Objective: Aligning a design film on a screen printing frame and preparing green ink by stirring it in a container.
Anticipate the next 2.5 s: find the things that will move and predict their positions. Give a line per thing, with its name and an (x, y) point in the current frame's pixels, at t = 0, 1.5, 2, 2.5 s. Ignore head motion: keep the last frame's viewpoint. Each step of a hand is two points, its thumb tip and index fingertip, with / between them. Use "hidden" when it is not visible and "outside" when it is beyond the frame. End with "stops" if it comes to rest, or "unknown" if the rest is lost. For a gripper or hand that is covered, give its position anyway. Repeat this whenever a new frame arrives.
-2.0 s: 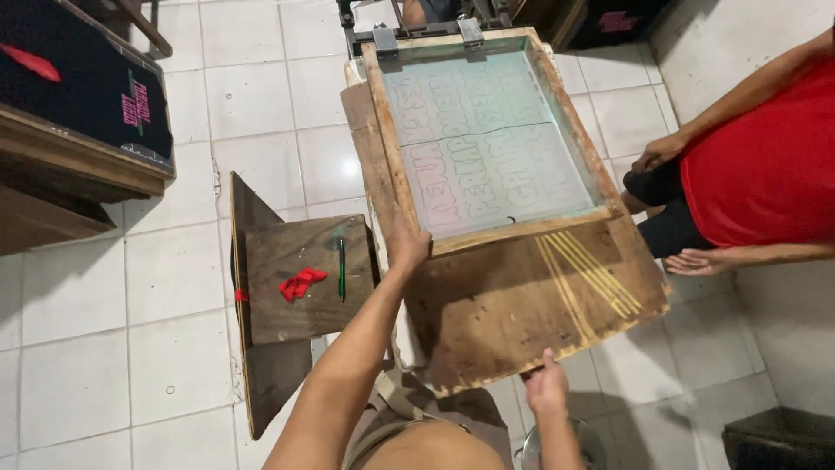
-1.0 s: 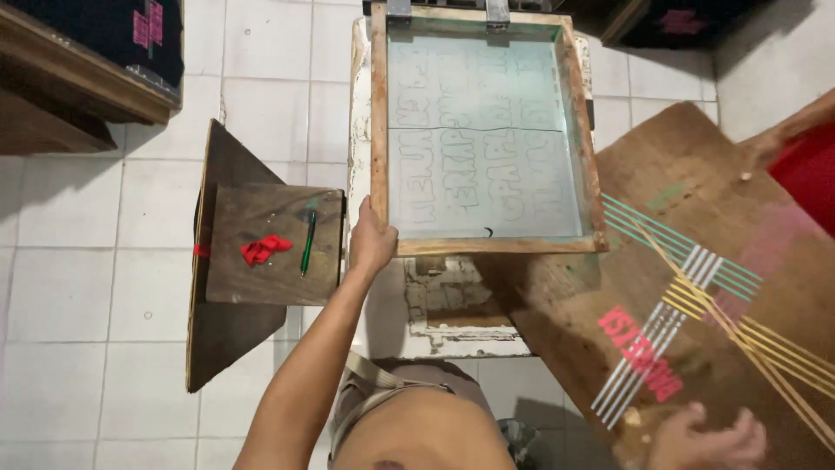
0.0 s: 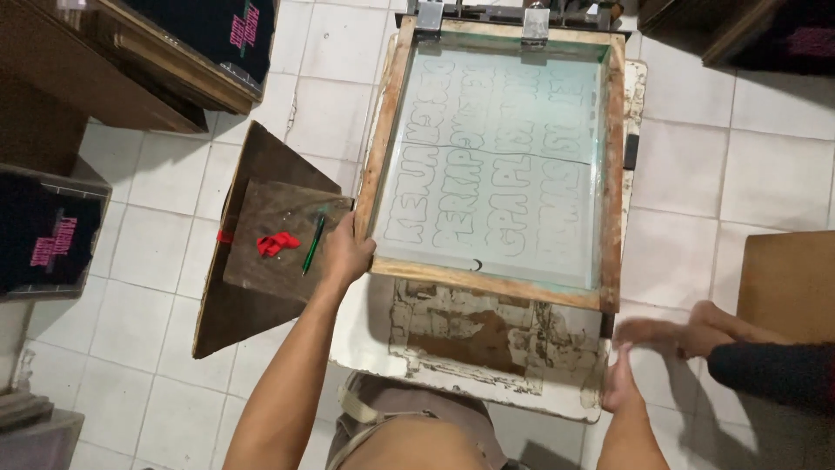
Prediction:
wooden screen printing frame: (496, 157) (557, 193) hidden hidden
right hand: (633, 340)/(571, 352) outside outside outside

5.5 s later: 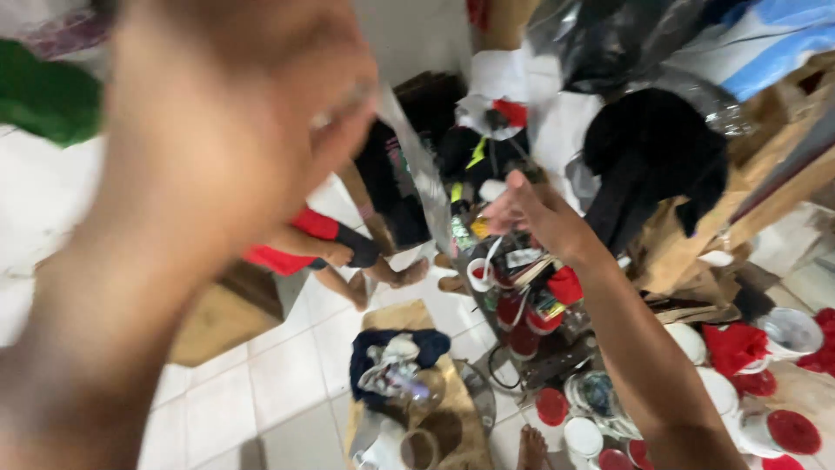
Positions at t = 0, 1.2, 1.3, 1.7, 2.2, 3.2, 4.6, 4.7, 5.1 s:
clear film strip with red edge: (417, 170) outside outside outside outside outside outside outside outside
left hand: (362, 132)/(327, 124) outside outside outside outside outside outside outside outside
right hand: (523, 171)/(494, 214) outside outside outside outside outside outside stops

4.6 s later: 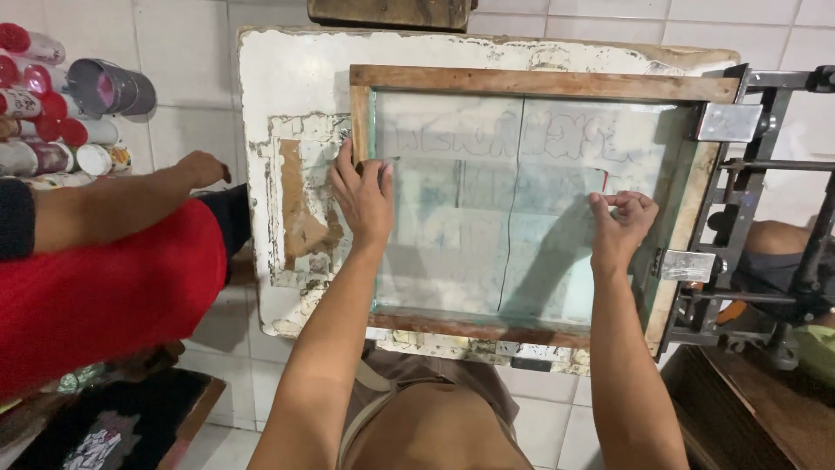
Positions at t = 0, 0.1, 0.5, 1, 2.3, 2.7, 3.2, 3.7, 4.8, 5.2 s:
left hand: (386, 167)/(377, 169) (387, 167)/(377, 170) (388, 168)/(377, 171) (387, 168)/(375, 160) (478, 208)/(456, 161) (443, 213)/(403, 173) (392, 261)/(391, 216) (194, 165)/(206, 164) outside outside
right hand: (590, 190)/(600, 201) (592, 191)/(603, 203) (593, 192)/(603, 202) (594, 191)/(604, 200) (517, 219)/(535, 189) (504, 226)/(526, 190) (460, 279)/(479, 262) (361, 348)/(383, 337) outside outside

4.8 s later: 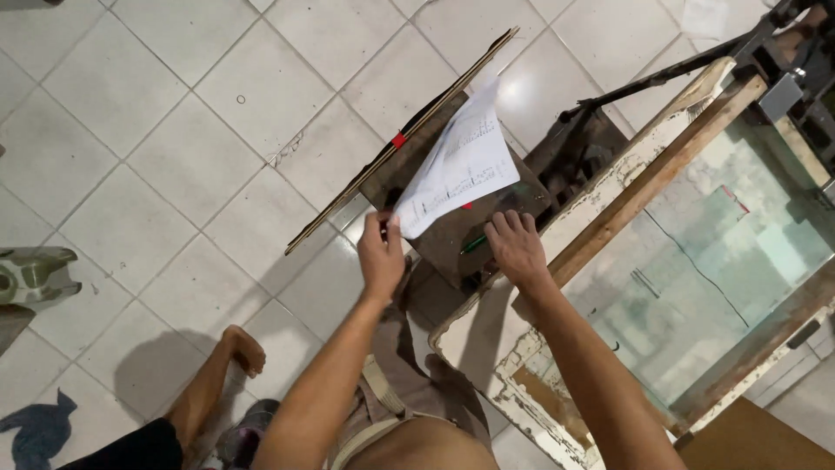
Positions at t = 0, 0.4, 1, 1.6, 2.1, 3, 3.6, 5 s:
white printed paper sheets: (459, 163) (456, 163) (484, 185) (474, 188) (477, 190) (468, 187) (466, 190) hidden
green pen: (478, 242) (470, 240) (482, 258) (475, 235) (481, 250) (464, 239) (452, 231) hidden
left hand: (393, 217)/(391, 216) (416, 100)/(427, 98) (495, 108)/(503, 109) (395, 230)/(376, 222) (398, 238)/(395, 248) (384, 222)/(381, 225) (366, 261)/(362, 257) outside
right hand: (493, 237)/(495, 232) (494, 233)/(487, 230) (488, 267)/(484, 259) (471, 234)/(479, 236) (481, 249)/(484, 247) (464, 241)/(470, 243) (427, 326)/(432, 329) outside

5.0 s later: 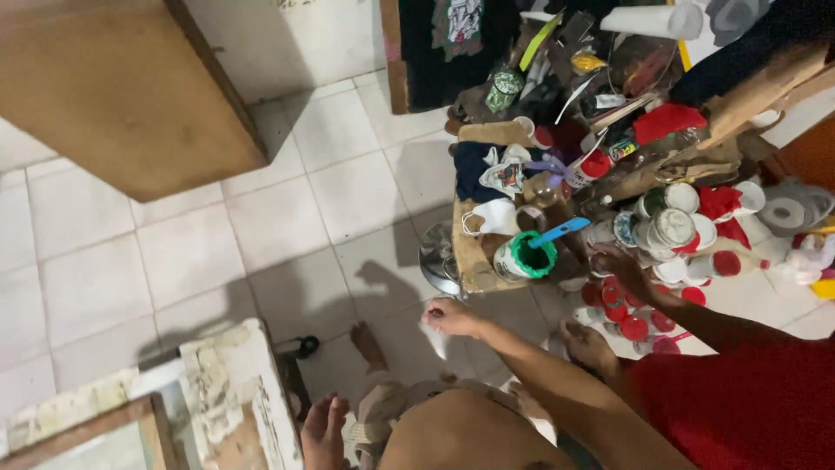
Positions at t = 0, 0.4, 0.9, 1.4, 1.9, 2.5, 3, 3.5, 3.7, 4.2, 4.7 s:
clear film strip: hidden hidden hidden hidden outside outside outside outside outside (510, 130) outside
left hand: (335, 397)/(337, 395) (281, 209)/(279, 210) unknown
right hand: (426, 317)/(425, 322) (502, 102)/(490, 102) (700, 20)/(715, 23) (700, 4)/(699, 8) outside outside unknown

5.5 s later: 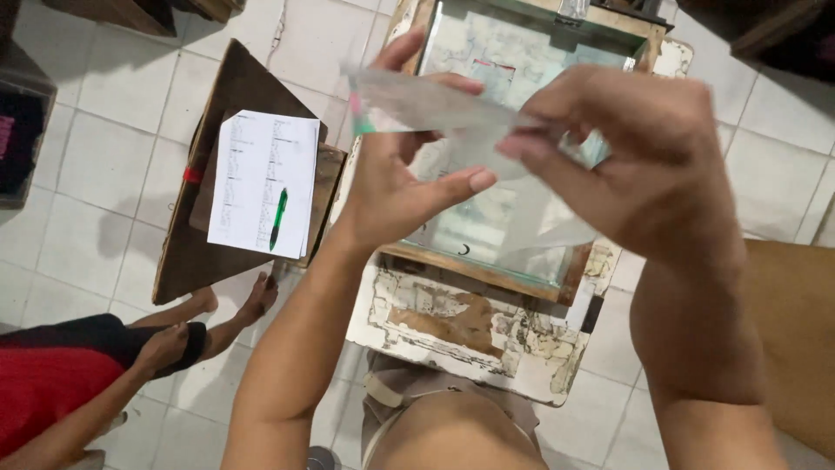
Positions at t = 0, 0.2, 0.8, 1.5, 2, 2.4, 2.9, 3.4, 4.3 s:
clear film strip: (476, 137) (556, 75) (583, 102) (506, 113) (512, 111) (511, 118) stops
left hand: (492, 173)/(474, 84) (524, 164)/(515, 67) (450, 142)/(449, 140) (419, 104)/(402, 79) (427, 109)/(414, 105) (422, 113)/(413, 108) (422, 113)/(414, 111) (422, 113)/(415, 108) (408, 130)/(411, 97)
right hand: (497, 143)/(531, 132) (564, 54)/(584, 54) (727, 86)/(719, 87) (582, 139)/(592, 137) (574, 142)/(583, 148) (568, 146)/(577, 152) stops

